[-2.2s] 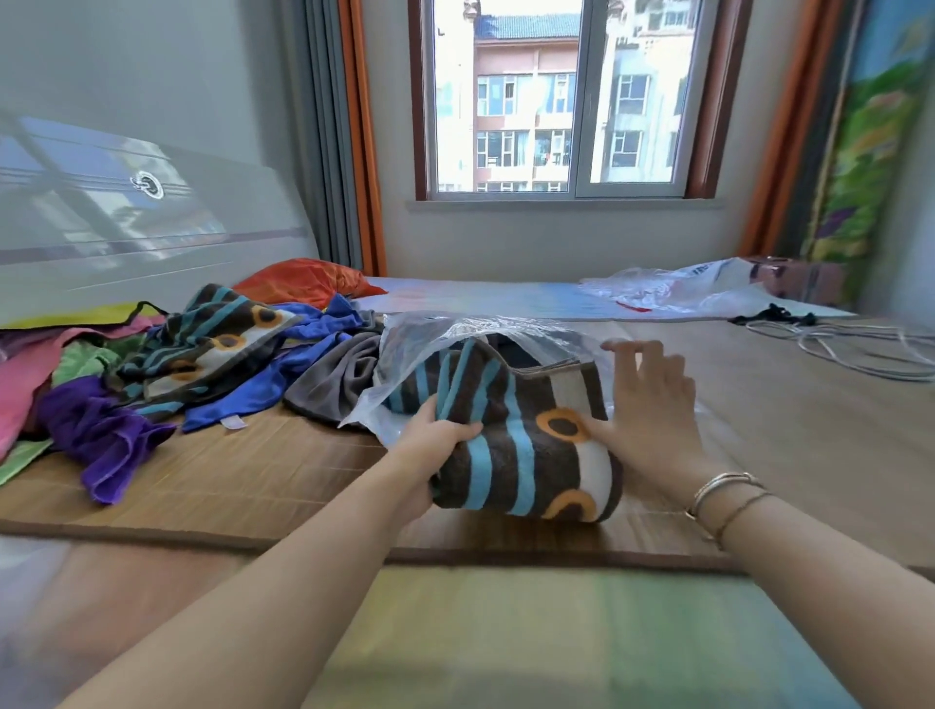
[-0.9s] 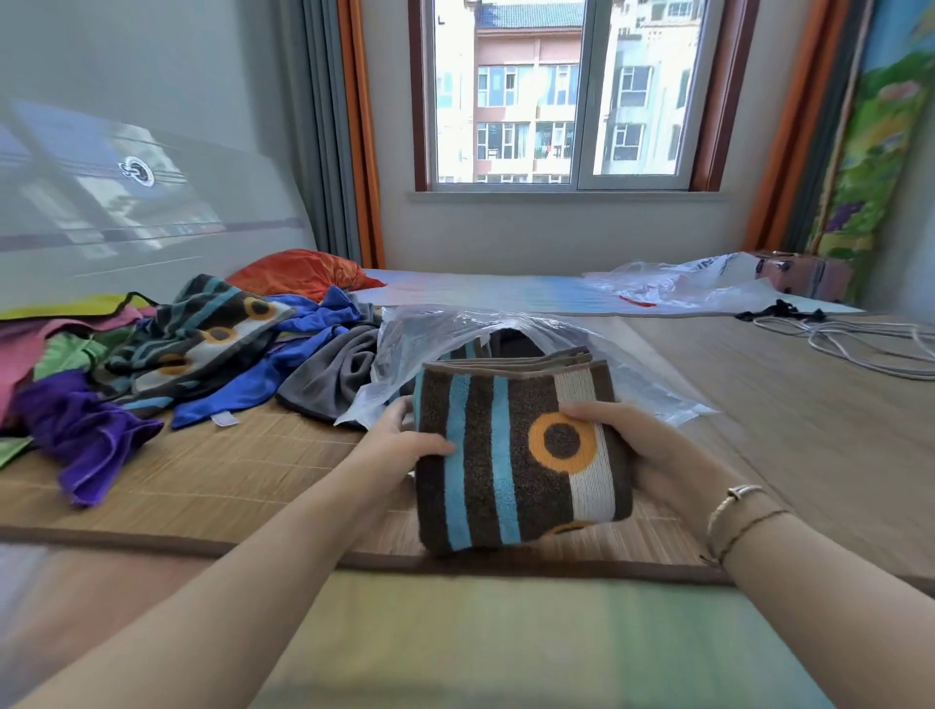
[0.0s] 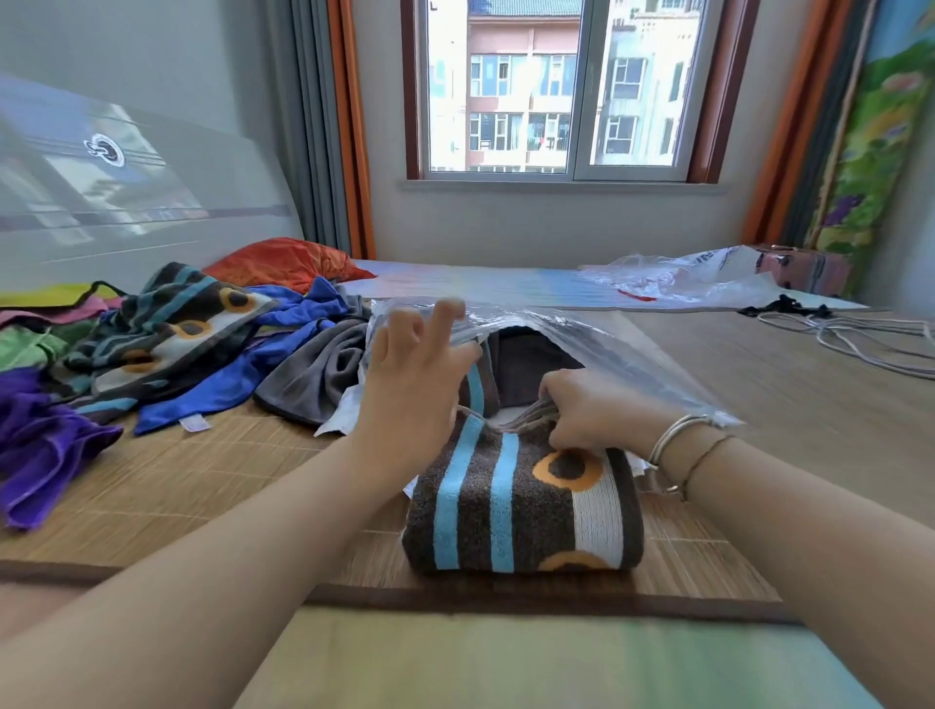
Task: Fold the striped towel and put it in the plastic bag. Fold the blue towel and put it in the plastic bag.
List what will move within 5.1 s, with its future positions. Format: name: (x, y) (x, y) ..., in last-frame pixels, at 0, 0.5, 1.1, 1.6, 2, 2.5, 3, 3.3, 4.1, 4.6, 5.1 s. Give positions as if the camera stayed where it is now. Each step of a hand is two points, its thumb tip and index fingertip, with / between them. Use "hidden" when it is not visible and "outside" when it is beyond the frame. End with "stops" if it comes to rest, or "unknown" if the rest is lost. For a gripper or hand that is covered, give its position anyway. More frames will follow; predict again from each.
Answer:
brown and blue striped towel: (523, 497) (527, 361) (552, 360) (552, 351) (548, 346) (549, 358) stops
clear plastic bag: (511, 329) (494, 303) (500, 390) (496, 406) (502, 401) (506, 385) stops
blue and gray towel with black trim: (313, 373) (313, 373) (313, 373) (313, 373) (313, 373) (313, 373) (313, 373) (315, 378) (289, 521) (420, 518) (419, 657)
left hand: (425, 402)/(456, 369) (432, 342)/(487, 279) (494, 479)/(511, 452) (521, 487)/(535, 455) (523, 488)/(538, 455) (464, 518)/(476, 473) (99, 576)/(138, 531) (124, 563)/(158, 531) (180, 620)/(189, 608) (174, 539)/(196, 574) (234, 571)/(225, 599)
right hand: (558, 431)/(548, 405) (593, 319)/(595, 291) (517, 418)/(521, 369) (541, 405)/(499, 350) (536, 394)/(499, 343) (533, 485)/(460, 420) (232, 492)/(249, 471) (301, 434)/(313, 456) (395, 599)/(355, 588) (556, 498)/(552, 489) (546, 517)/(529, 524)

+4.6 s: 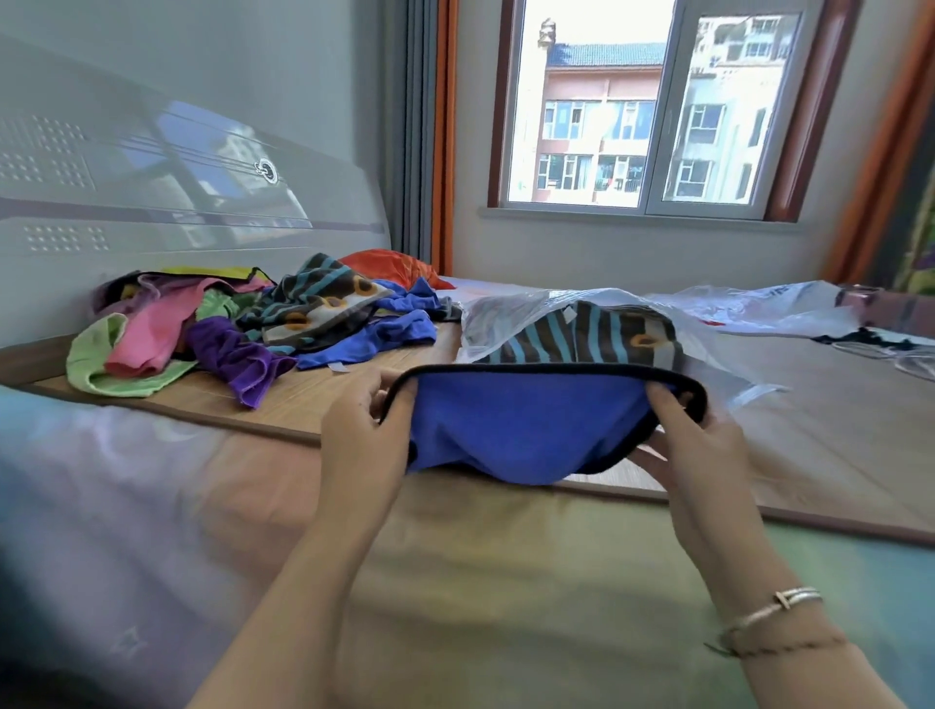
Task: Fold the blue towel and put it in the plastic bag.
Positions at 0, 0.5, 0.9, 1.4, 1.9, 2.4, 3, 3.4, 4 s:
blue and gray towel with black trim: (533, 420) (523, 527) (504, 542) (517, 515) (521, 515) (512, 493) (535, 488) (530, 492) (557, 527)
left hand: (408, 375)/(419, 397) (424, 416)/(422, 427) (385, 414)/(379, 433) (463, 444)/(446, 370) (497, 494)/(512, 488) (538, 495)/(538, 495) (541, 444)/(545, 446) (557, 447)/(554, 446) (571, 452)/(553, 445)
right hand: (649, 383)/(646, 375) (636, 410)/(623, 414) (627, 416)/(633, 422) (604, 439)/(618, 370) (628, 585)/(623, 565) (568, 564)/(582, 535) (632, 440)/(635, 484) (601, 461)/(623, 469) (626, 497)/(561, 434)

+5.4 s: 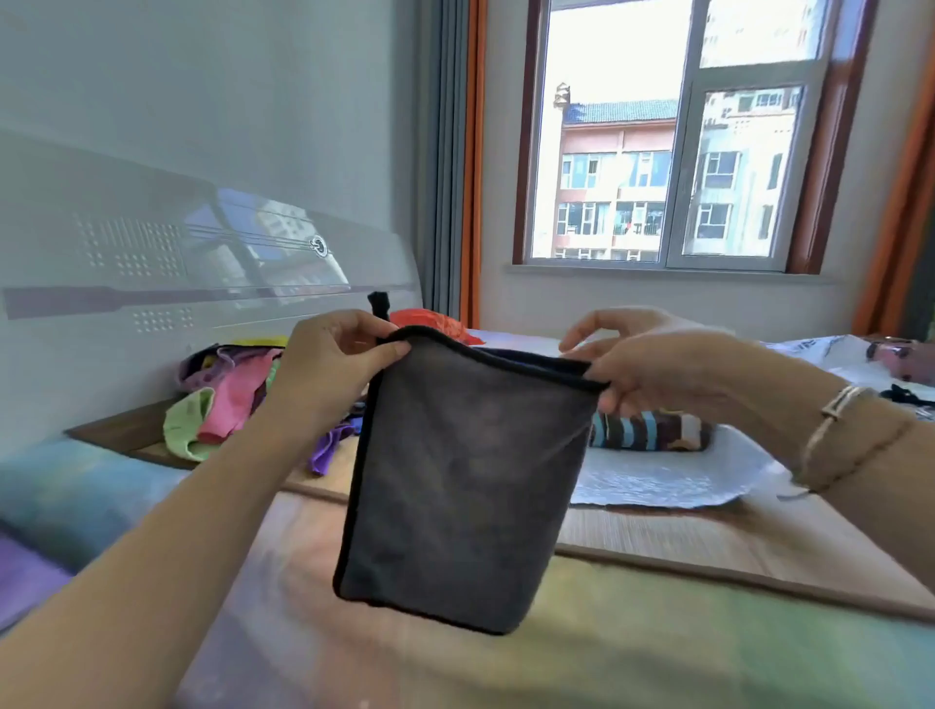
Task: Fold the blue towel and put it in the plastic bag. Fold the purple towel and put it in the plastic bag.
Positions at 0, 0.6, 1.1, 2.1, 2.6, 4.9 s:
clear plastic bag: (672, 465) (672, 465) (672, 465) (672, 465) (672, 465) (572, 401)
blue and gray towel with black trim: (467, 482) (393, 502) (390, 349) (400, 494) (443, 499) (566, 402)
left hand: (406, 344)/(402, 333) (337, 397)/(340, 375) (341, 325)/(332, 306) (363, 463)/(332, 463) (413, 467)/(416, 459) (513, 428)/(538, 369)
right hand: (589, 384)/(564, 365) (476, 402)/(473, 397) (468, 334)/(475, 333) (445, 461)/(453, 444) (484, 492)/(500, 478) (519, 427)/(514, 402)

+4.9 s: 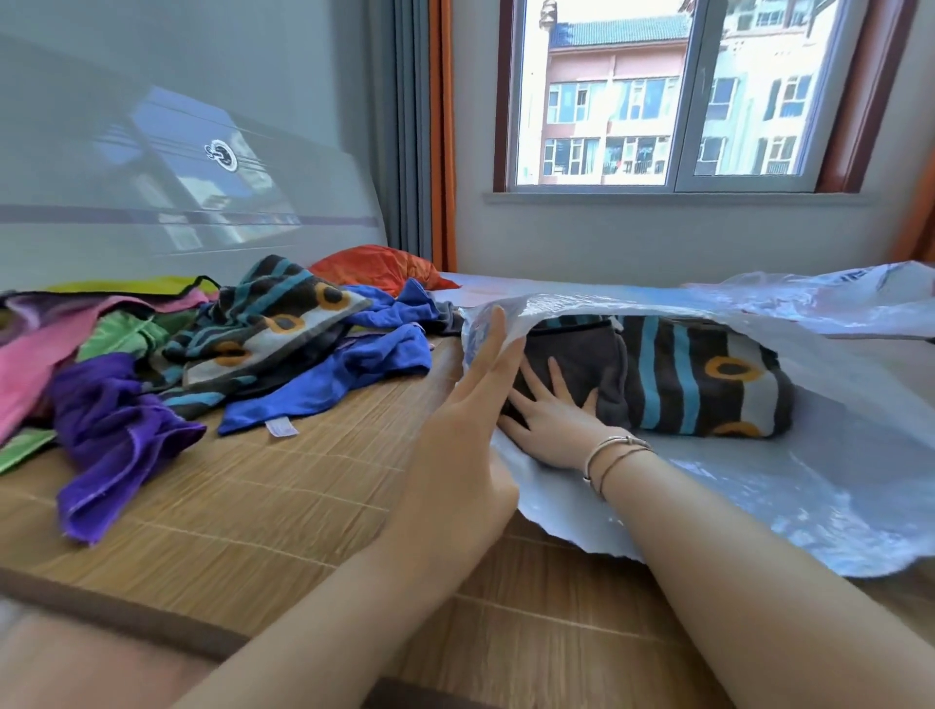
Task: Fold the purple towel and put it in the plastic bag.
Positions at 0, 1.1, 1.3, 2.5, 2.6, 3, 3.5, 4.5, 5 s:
clear plastic bag: (672, 431) (646, 368) stops
blue and gray towel with black trim: (573, 368) (567, 402) stops
purple towel: (117, 436) (98, 428) (100, 444) outside outside outside outside outside outside
left hand: (475, 431)/(524, 311) (126, 495)/(137, 464) (108, 524)/(149, 482) outside/(278, 652) outside/(295, 665) outside outside outside unknown
right hand: (495, 412)/(487, 370) (256, 502)/(279, 463) (255, 501)/(278, 469) outside outside outside outside outside unknown

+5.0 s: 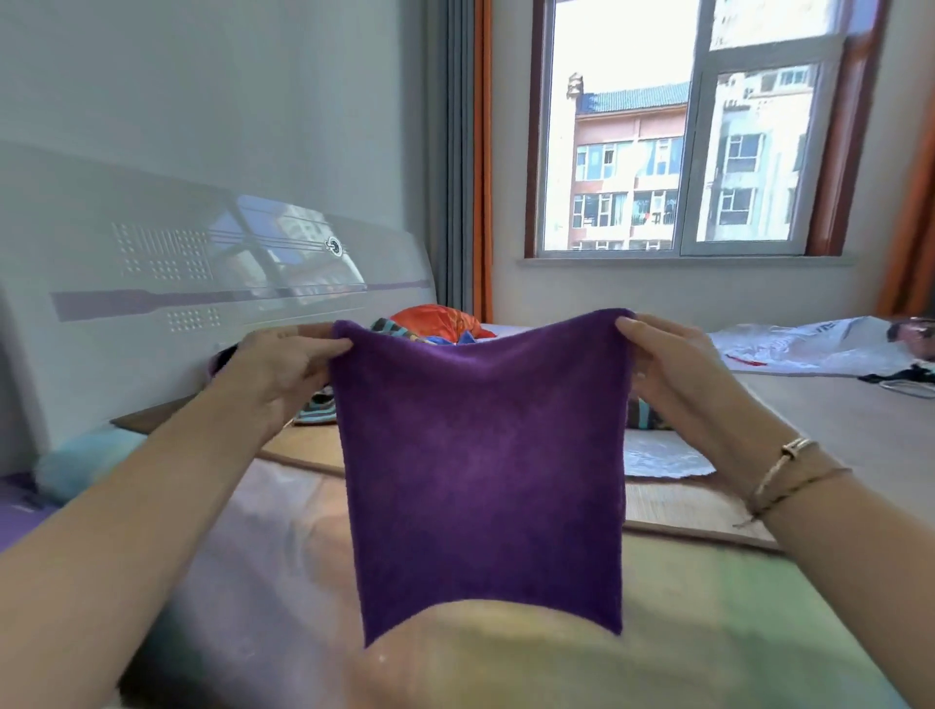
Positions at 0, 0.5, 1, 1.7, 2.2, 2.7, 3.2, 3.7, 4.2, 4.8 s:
purple towel: (485, 468) (458, 499) (399, 448) (376, 441) (380, 472) (378, 468) (410, 445) (438, 452) (468, 455) (617, 441)
left hand: (351, 345)/(354, 327) (302, 359)/(306, 335) (284, 347)/(277, 341) (269, 430)/(259, 422) (290, 435)/(283, 432) (305, 450)/(266, 486) (381, 387)/(376, 388) (413, 428)/(392, 426) (454, 439)/(453, 421) (602, 391)/(580, 394)
right hand: (615, 323)/(599, 321) (584, 304)/(582, 330) (486, 332)/(484, 328) (477, 405)/(470, 401) (458, 444)/(453, 422) (447, 442)/(460, 419) (447, 443)/(446, 419) (472, 447)/(470, 425) (501, 454)/(492, 444) (652, 405)/(652, 394)

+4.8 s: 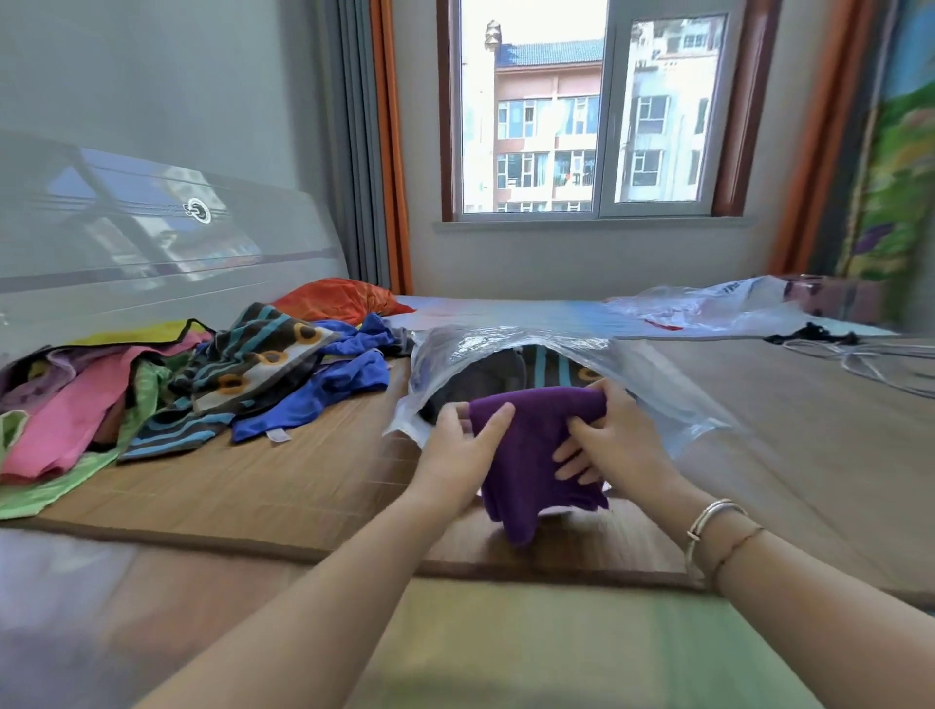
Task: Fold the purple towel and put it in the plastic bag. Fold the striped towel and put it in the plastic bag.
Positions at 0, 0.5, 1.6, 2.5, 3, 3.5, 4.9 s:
clear plastic bag: (541, 365) (539, 418) (543, 391) stops
purple towel: (536, 453) (556, 393) (565, 389) stops
plain blue towel: (324, 383) (324, 383) (324, 383) (324, 383) (311, 401) (336, 461) (309, 408)
brown and blue striped towel: (241, 373) (241, 373) (241, 373) (241, 373) (241, 373) (241, 373) (277, 470)
left hand: (511, 406)/(486, 407) (512, 442)/(512, 418) (516, 466)/(523, 449) (189, 512)/(207, 493) (211, 511)/(223, 487) (296, 560)/(283, 496) (278, 583)/(299, 586)
right hand: (574, 416)/(574, 401) (573, 370)/(566, 391) (550, 473)/(541, 421) (251, 443)/(256, 436) (297, 447)/(302, 465) (336, 539)/(310, 567) (314, 654)/(293, 590)

